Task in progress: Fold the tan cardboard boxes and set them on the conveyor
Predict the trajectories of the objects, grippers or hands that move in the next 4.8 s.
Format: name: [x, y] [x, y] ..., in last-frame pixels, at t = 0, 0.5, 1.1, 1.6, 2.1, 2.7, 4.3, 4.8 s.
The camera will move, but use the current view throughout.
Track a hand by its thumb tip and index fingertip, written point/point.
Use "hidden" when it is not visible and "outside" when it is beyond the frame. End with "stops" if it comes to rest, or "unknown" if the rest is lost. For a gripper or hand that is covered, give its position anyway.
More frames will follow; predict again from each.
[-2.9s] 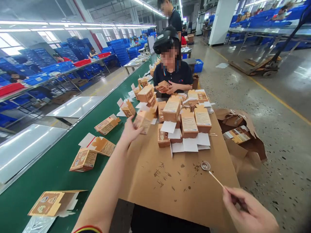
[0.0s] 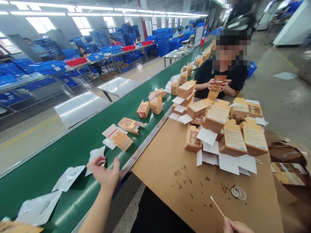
cotton swab: hidden hidden [245, 201] [245, 199] [196, 195] [201, 200] hidden hidden
tan cardboard box: [186, 89] [188, 88] [157, 125] [181, 164] [186, 161] [174, 169] [134, 129] [134, 129]
left hand: [121, 154]/[104, 152] [184, 85]/[178, 83] [148, 137]/[151, 117] [171, 169]/[173, 157] [188, 173]/[177, 159] [176, 180]/[167, 162] [139, 149]/[126, 146] [189, 92]/[183, 90]

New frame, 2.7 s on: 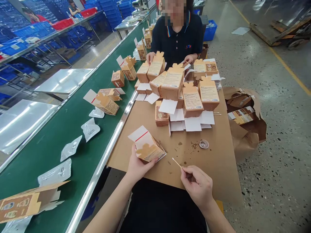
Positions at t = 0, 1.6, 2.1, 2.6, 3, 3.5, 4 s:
cotton swab: [177, 164] hidden hidden [216, 156] [209, 147] [174, 160] [169, 160]
tan cardboard box: [148, 149] [105, 72] stops
tan cardboard box: [144, 71] [144, 71] [146, 69] [112, 104] [143, 139] [148, 137] [148, 141]
left hand: [156, 157]/[145, 145] [108, 145]/[89, 147] [149, 67]/[143, 66] [123, 114]/[123, 109] [149, 150]/[144, 141] [155, 148]/[150, 135] [156, 152]/[150, 137]

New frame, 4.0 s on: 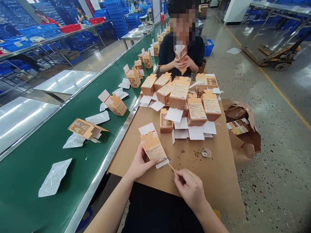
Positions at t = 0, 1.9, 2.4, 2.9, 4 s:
cotton swab: [172, 168] hidden hidden [214, 164] [167, 174]
tan cardboard box: [155, 148] [83, 131] stops
tan cardboard box: [179, 93] [179, 93] [180, 92] [154, 113] [147, 153]
left hand: [158, 159]/[151, 143] [98, 143]/[66, 140] [183, 89]/[174, 88] [150, 125]/[151, 114] [153, 160]/[145, 149]

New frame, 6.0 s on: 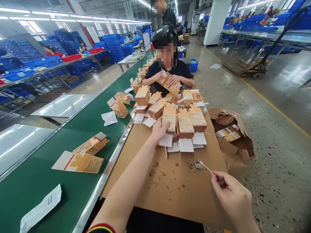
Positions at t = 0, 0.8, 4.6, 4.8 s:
cotton swab: [206, 168] [193, 178] [206, 183] [214, 178]
tan cardboard box: hidden [154, 163] [106, 127] [106, 127]
right hand: [215, 173]/[211, 175] [200, 183]/[197, 187] [212, 194]/[212, 195] [220, 186]/[219, 189]

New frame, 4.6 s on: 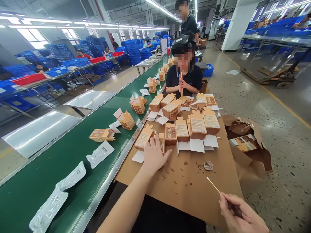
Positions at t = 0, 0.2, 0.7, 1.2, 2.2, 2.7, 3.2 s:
cotton swab: [214, 186] [223, 182] [213, 170] [174, 187] hidden hidden [216, 172]
tan cardboard box: [159, 142] [158, 147] [166, 161] [166, 158] hidden [103, 149] [103, 149]
left hand: [166, 148]/[157, 134] [158, 154]/[151, 138] [165, 172]/[160, 158] [167, 170]/[162, 158] unknown
right hand: [220, 197]/[220, 198] [229, 190]/[227, 194] [214, 169]/[216, 178] [178, 188]/[177, 200] unknown

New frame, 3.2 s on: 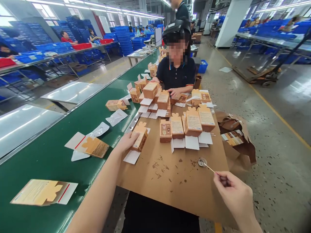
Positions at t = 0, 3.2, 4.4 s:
cotton swab: [209, 168] [202, 182] [192, 173]
tan cardboard box: [139, 137] [131, 107] [131, 107]
tan cardboard box: [165, 130] [166, 128] [167, 149]
left hand: [141, 132]/[138, 135] [172, 131]/[165, 128] [169, 159]/[160, 146]
right hand: [216, 173]/[216, 179] [209, 191]/[209, 196] [200, 178]/[196, 182]

